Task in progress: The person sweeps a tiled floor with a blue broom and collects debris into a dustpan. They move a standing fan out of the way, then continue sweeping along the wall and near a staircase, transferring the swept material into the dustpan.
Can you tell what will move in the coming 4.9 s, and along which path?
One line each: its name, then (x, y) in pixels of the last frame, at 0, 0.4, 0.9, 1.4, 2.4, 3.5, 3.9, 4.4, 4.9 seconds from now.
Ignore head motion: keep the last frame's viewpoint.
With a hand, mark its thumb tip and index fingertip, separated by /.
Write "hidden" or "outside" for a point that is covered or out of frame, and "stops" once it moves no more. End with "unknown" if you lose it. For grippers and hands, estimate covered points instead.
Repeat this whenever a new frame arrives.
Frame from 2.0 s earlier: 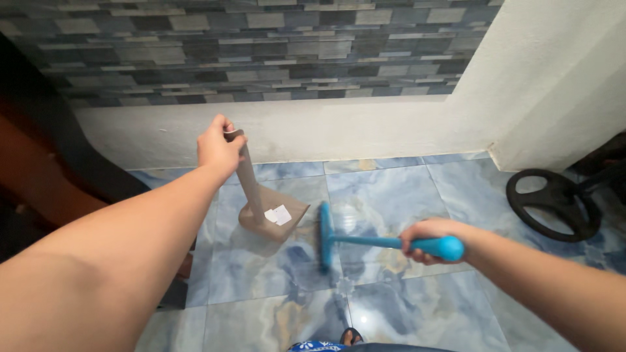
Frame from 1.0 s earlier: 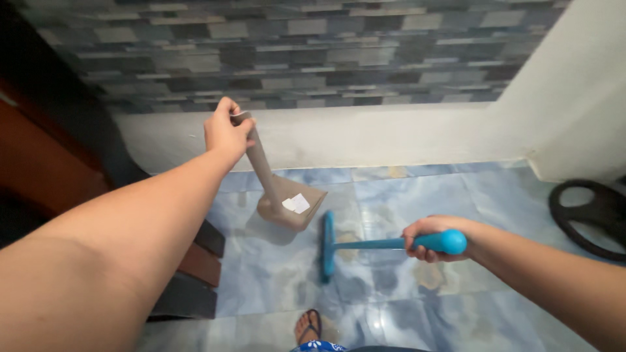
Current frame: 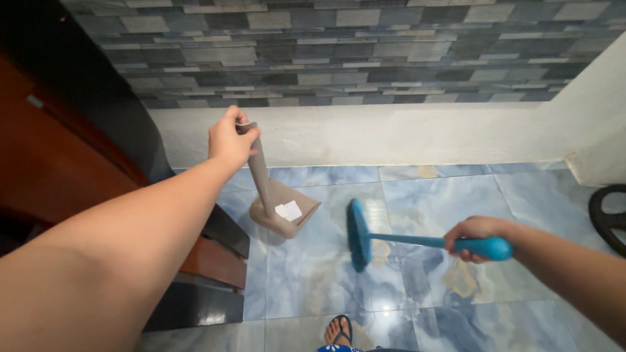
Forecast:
blue broom: (403, 240) (410, 225) (407, 220) (401, 195) (407, 191) (340, 140) (318, 124) (310, 136) (295, 140)
brown long-handled dustpan: (273, 198) (280, 199) (284, 197) (282, 191) (270, 167) (272, 170) (279, 166) (276, 171) (277, 171)
left hand: (259, 130)/(245, 125) (258, 125)/(241, 125) (267, 127)/(255, 119) (257, 124)/(244, 116) (267, 109)/(258, 100) (259, 114)/(251, 107) (268, 114)/(260, 106) (261, 127)/(254, 117) (265, 124)/(258, 116)
right hand: (448, 246)/(452, 251) (449, 233)/(450, 236) (445, 227)/(448, 231) (439, 198)/(440, 198) (449, 185)/(449, 194) (393, 138)/(379, 131) (357, 119)/(346, 117) (357, 119)/(347, 121) (335, 128)/(324, 127)

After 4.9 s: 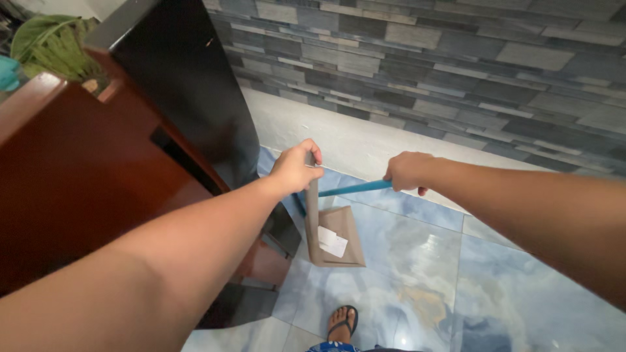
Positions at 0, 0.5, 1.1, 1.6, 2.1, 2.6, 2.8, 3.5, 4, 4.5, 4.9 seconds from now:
blue broom: (350, 190) (383, 208) (420, 232) (468, 258) (517, 262) (508, 295) (528, 304) (533, 277) (571, 350) (555, 268) (557, 322)
brown long-handled dustpan: (322, 226) (308, 228) (317, 238) (332, 227) (363, 223) (366, 226) (369, 226) (393, 226) (410, 237) (457, 243) (449, 250)
left hand: (322, 173)/(316, 162) (312, 173)/(311, 161) (321, 179)/(323, 168) (342, 178)/(343, 167) (371, 172)/(370, 161) (383, 171)/(381, 160) (388, 171)/(386, 160) (399, 172)/(395, 161) (429, 177)/(427, 164) (470, 184)/(466, 166) (468, 184)/(465, 169)
right hand: (400, 188)/(386, 182) (439, 217)/(434, 213) (484, 256)/(482, 249) (537, 295)/(535, 285) (590, 297)/(592, 306) (571, 349)/outside outside (586, 323)/(596, 340) outside (607, 304)/(608, 311) outside

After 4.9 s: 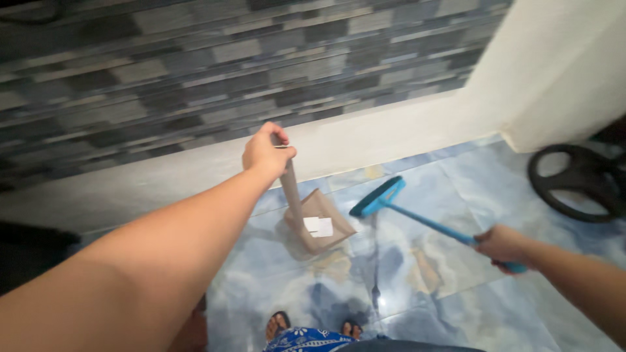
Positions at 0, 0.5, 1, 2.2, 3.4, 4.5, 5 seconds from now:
blue broom: (423, 220) (431, 235) (405, 167) (423, 218) (436, 204) (477, 230) (477, 292)
brown long-handled dustpan: (306, 212) (301, 206) (301, 183) (303, 191) (322, 194) (348, 183) (337, 206)
left hand: (294, 152)/(284, 142) (291, 149)/(285, 138) (303, 132)/(297, 119) (305, 137)/(300, 124) (321, 132)/(316, 120) (352, 127)/(347, 114) (356, 148)/(355, 134)
right hand: (475, 247)/(469, 241) (496, 266)/(494, 260) (442, 177)/(443, 177) (478, 246)/(480, 237) (500, 230)/(498, 223) (531, 253)/(543, 266) outside/(561, 345)

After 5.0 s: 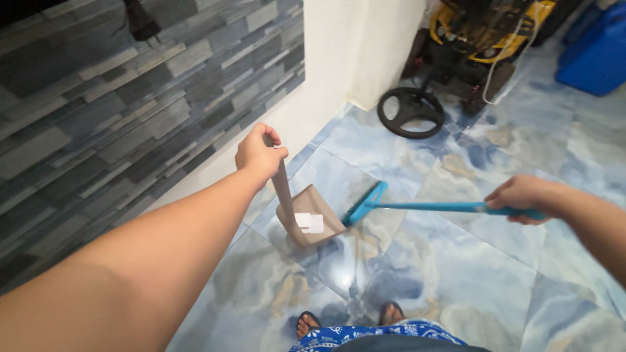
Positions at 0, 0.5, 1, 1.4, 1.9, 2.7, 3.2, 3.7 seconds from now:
blue broom: (423, 206) (489, 217) (465, 239) (529, 242) (501, 266) (512, 240) (454, 234) (444, 185)
brown long-handled dustpan: (297, 210) (318, 237) (344, 254) (356, 257) (357, 252) (348, 247) (331, 242) (308, 232)
left hand: (283, 154)/(275, 143) (302, 178)/(292, 168) (324, 193)/(313, 182) (337, 193)/(328, 182) (337, 190)/(327, 179) (323, 184)/(313, 174) (303, 184)/(292, 174) (299, 183)/(290, 173)
right hand: (489, 206)/(482, 203) (568, 224)/(573, 223) (525, 236)/(523, 235) (621, 254)/outside (559, 262)/(568, 268) (587, 232)/(590, 236) (497, 219)/(507, 219) (510, 174)/(507, 174)

